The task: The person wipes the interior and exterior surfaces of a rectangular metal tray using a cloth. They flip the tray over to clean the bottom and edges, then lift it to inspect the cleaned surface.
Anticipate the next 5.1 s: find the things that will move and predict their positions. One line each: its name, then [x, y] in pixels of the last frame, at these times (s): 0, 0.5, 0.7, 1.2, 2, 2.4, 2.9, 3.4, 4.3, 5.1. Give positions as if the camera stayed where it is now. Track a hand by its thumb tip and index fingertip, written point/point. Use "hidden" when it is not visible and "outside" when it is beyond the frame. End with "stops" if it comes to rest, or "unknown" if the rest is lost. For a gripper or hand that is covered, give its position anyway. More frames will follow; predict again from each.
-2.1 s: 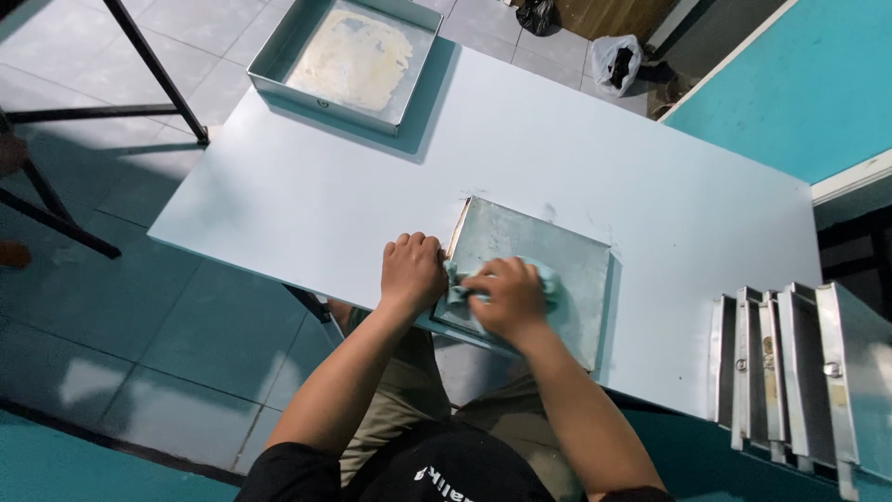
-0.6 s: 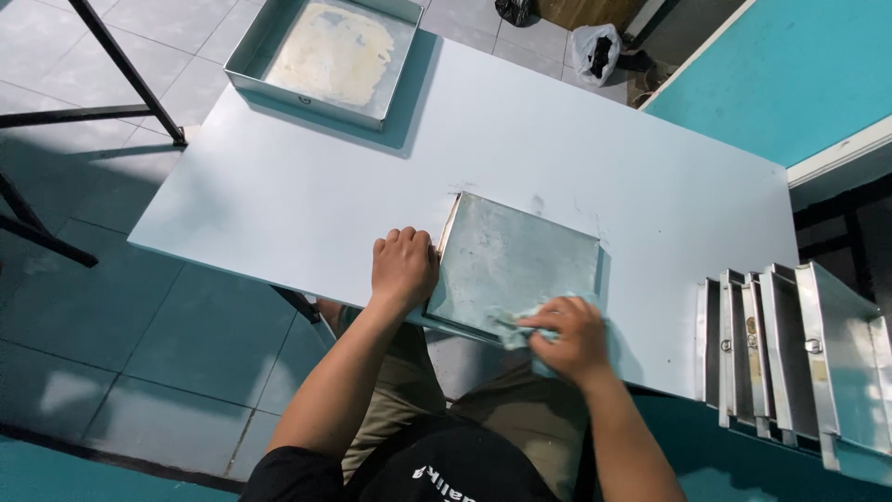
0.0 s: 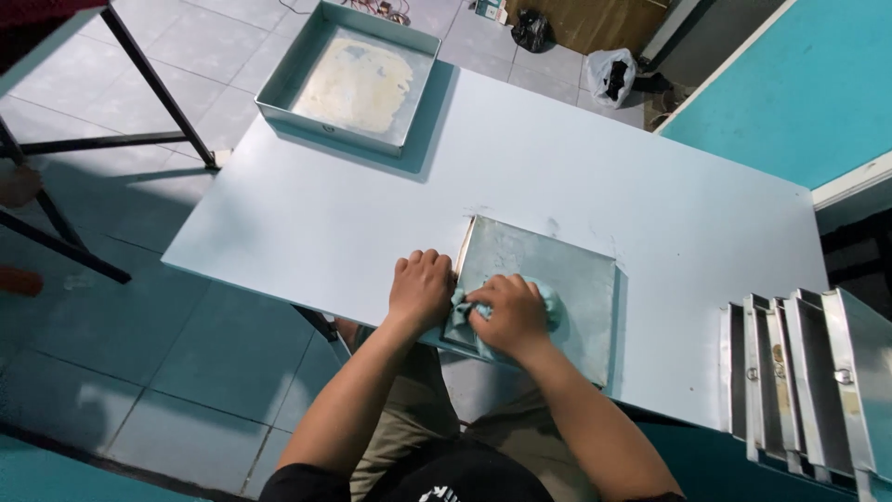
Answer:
shallow rectangular metal tray: [534, 301] [536, 299] [534, 297] [530, 295] [536, 296] [539, 298] [541, 297] [548, 294] [565, 298] [583, 302]
light teal cloth: [510, 307] [509, 235] [503, 240] [548, 309] [515, 290] [614, 316] [614, 314] [620, 315] [672, 307] [556, 293]
left hand: [451, 276]/[444, 276] [452, 274]/[446, 276] [451, 277]/[444, 276] [450, 278]/[441, 277] [446, 282]/[441, 276] [454, 275]/[446, 278] [487, 265]/[467, 254] [497, 252]/[478, 251] [504, 295]/[486, 287] [509, 301]/[491, 291]
right hand: [476, 313]/[471, 303] [487, 211]/[486, 207] [472, 234]/[472, 225] [530, 317]/[529, 305] [486, 298]/[489, 286] [618, 298]/[627, 295] [620, 309]/[627, 306] [632, 311]/[635, 309] [670, 293]/[686, 272] [523, 294]/[515, 260]

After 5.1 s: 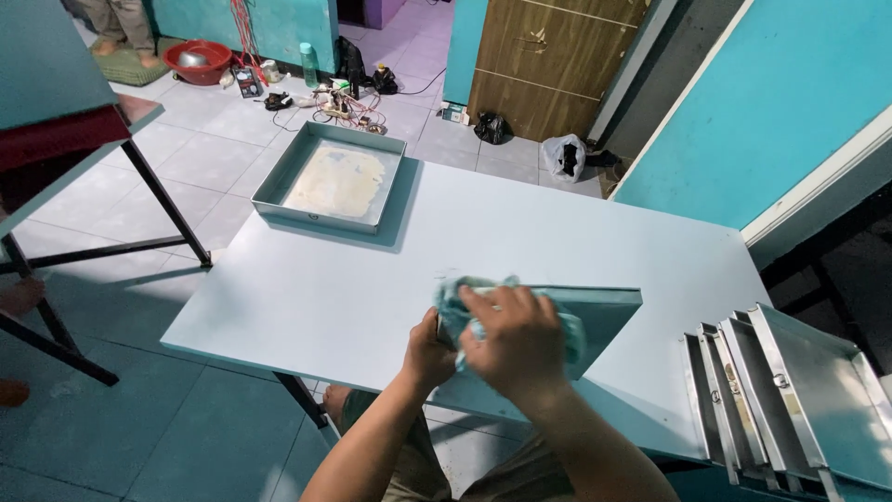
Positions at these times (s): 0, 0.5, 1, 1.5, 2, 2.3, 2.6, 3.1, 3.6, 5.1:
shallow rectangular metal tray: [537, 332] [519, 327] [525, 323] [518, 333] [515, 330] [520, 325] [522, 318] [508, 318] [540, 321] [541, 319]
light teal cloth: [502, 318] [610, 329] [549, 311] [536, 321] [615, 337] [595, 318] [497, 302] [589, 313] [636, 335] [574, 328]
left hand: [474, 339]/[456, 331] [477, 342]/[451, 324] [478, 336]/[450, 322] [465, 348]/[441, 326] [478, 336]/[445, 323] [477, 335]/[445, 322] [462, 335]/[437, 322] [467, 337]/[438, 310] [463, 357]/[448, 342] [515, 332]/[485, 327]
right hand: [475, 323]/[464, 294] [624, 315]/[620, 292] [506, 320]/[512, 309] [498, 331]/[495, 296] [617, 321]/[618, 291] [546, 323]/[552, 291] [450, 321]/[449, 284] [578, 308]/[578, 275] [649, 319]/[660, 296] [564, 323]/[565, 301]

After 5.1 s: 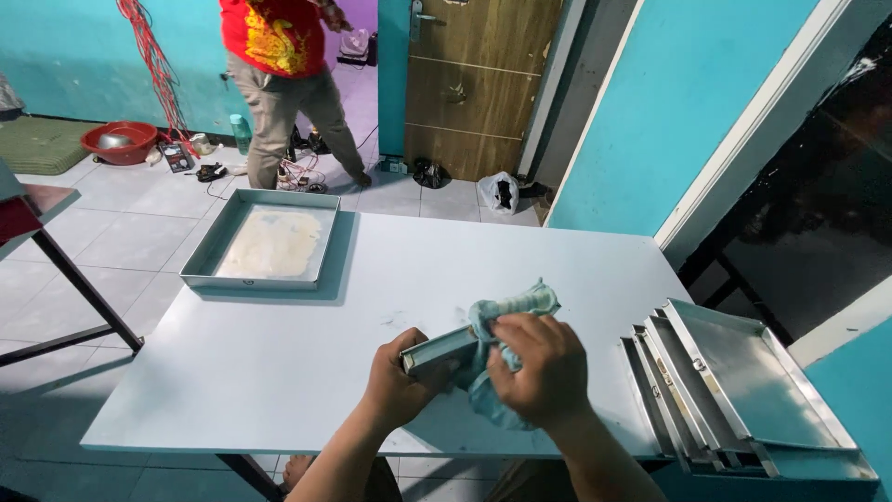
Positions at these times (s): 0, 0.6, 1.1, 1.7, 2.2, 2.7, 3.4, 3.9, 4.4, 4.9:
shallow rectangular metal tray: [477, 349] [478, 339] [479, 343] [488, 343] [475, 342] [476, 339] [484, 333] [479, 361] [480, 367] [482, 356]
light teal cloth: [505, 351] [489, 350] [457, 333] [492, 347] [494, 347] [541, 340] [564, 355] [579, 386] [566, 358] [478, 350]
left hand: [454, 365]/[426, 366] [447, 354]/[426, 357] [442, 359]/[431, 351] [451, 365]/[428, 355] [441, 356]/[426, 345] [442, 352]/[424, 341] [407, 388]/[393, 381] [414, 355]/[395, 348] [437, 360]/[413, 349] [427, 368]/[406, 352]
right hand: [494, 347]/[493, 327] [477, 363]/[484, 357] [439, 358]/[430, 340] [478, 360]/[456, 337] [516, 344]/[505, 321] [551, 321]/[544, 302] [579, 321]/[587, 302] [599, 353]/[594, 343] [563, 343]/[575, 324] [448, 370]/[449, 356]

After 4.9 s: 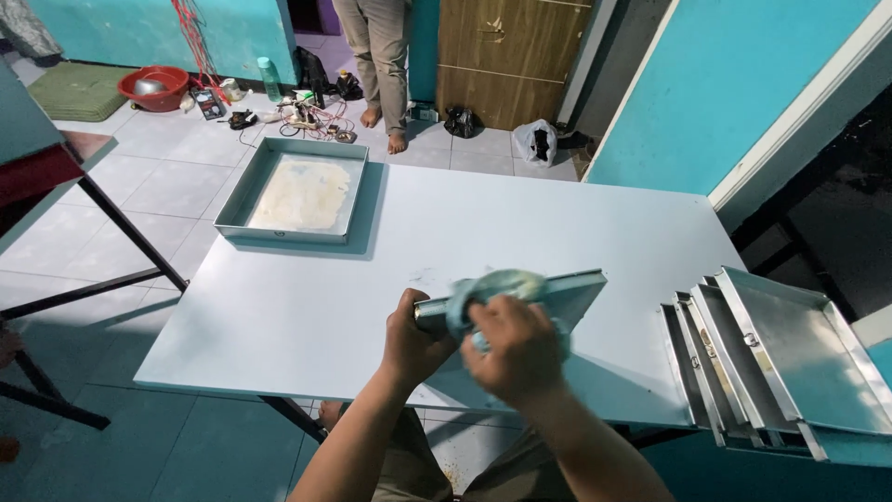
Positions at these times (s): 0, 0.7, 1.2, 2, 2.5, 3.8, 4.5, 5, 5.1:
shallow rectangular metal tray: [509, 318] [511, 324] [506, 324] [496, 286] [527, 318] [534, 333] [526, 337] stops
light teal cloth: [505, 312] [490, 333] [595, 358] [643, 356] [603, 307] [591, 367] [582, 368] stops
left hand: [452, 327]/[430, 310] [445, 339]/[431, 315] [454, 325]/[424, 305] [430, 331]/[411, 322] [482, 331]/[493, 291] [455, 343]/[471, 350] [454, 341]/[463, 358] stops
right hand: [472, 331]/[474, 318] [481, 341]/[474, 323] [605, 333]/[606, 315] [687, 352]/[683, 336] [577, 322]/[586, 313] [613, 338]/[605, 304] [599, 333]/[591, 307] stops

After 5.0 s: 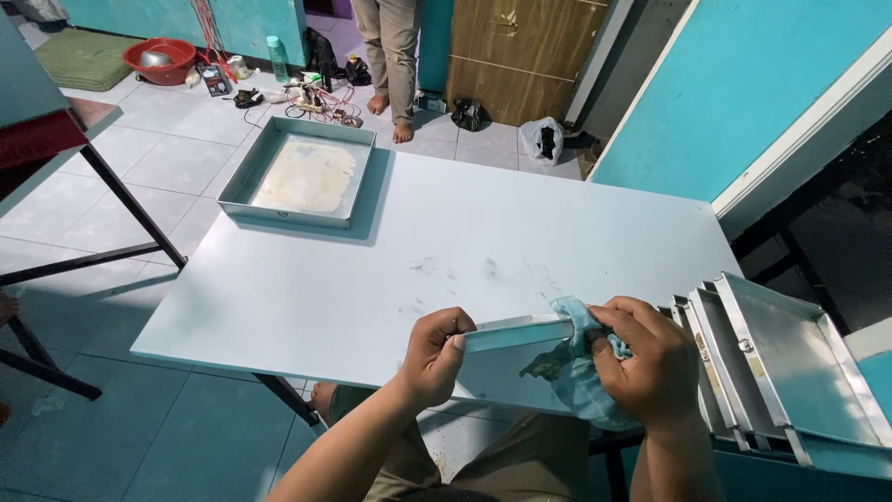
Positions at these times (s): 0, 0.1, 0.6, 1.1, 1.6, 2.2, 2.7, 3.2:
shallow rectangular metal tray: [527, 332] [527, 332] [520, 331] [518, 328] [491, 329] [441, 301] [454, 313] [445, 311]
light teal cloth: [583, 365] [582, 365] [587, 354] [553, 326] [527, 360] [589, 374] [567, 379] [560, 377]
left hand: [463, 335]/[466, 351] [464, 337]/[469, 351] [501, 353]/[486, 319] [507, 350]/[495, 327] [484, 349]/[477, 334] [488, 362]/[505, 345] [411, 326]/[398, 298] [362, 323]/[354, 321]
right hand: [602, 333]/[594, 307] [602, 334]/[596, 308] [608, 319]/[606, 296] [546, 331]/[546, 320] [551, 343]/[551, 331] [642, 339]/[643, 328] [585, 350]/[599, 336] [556, 355]/[574, 334]

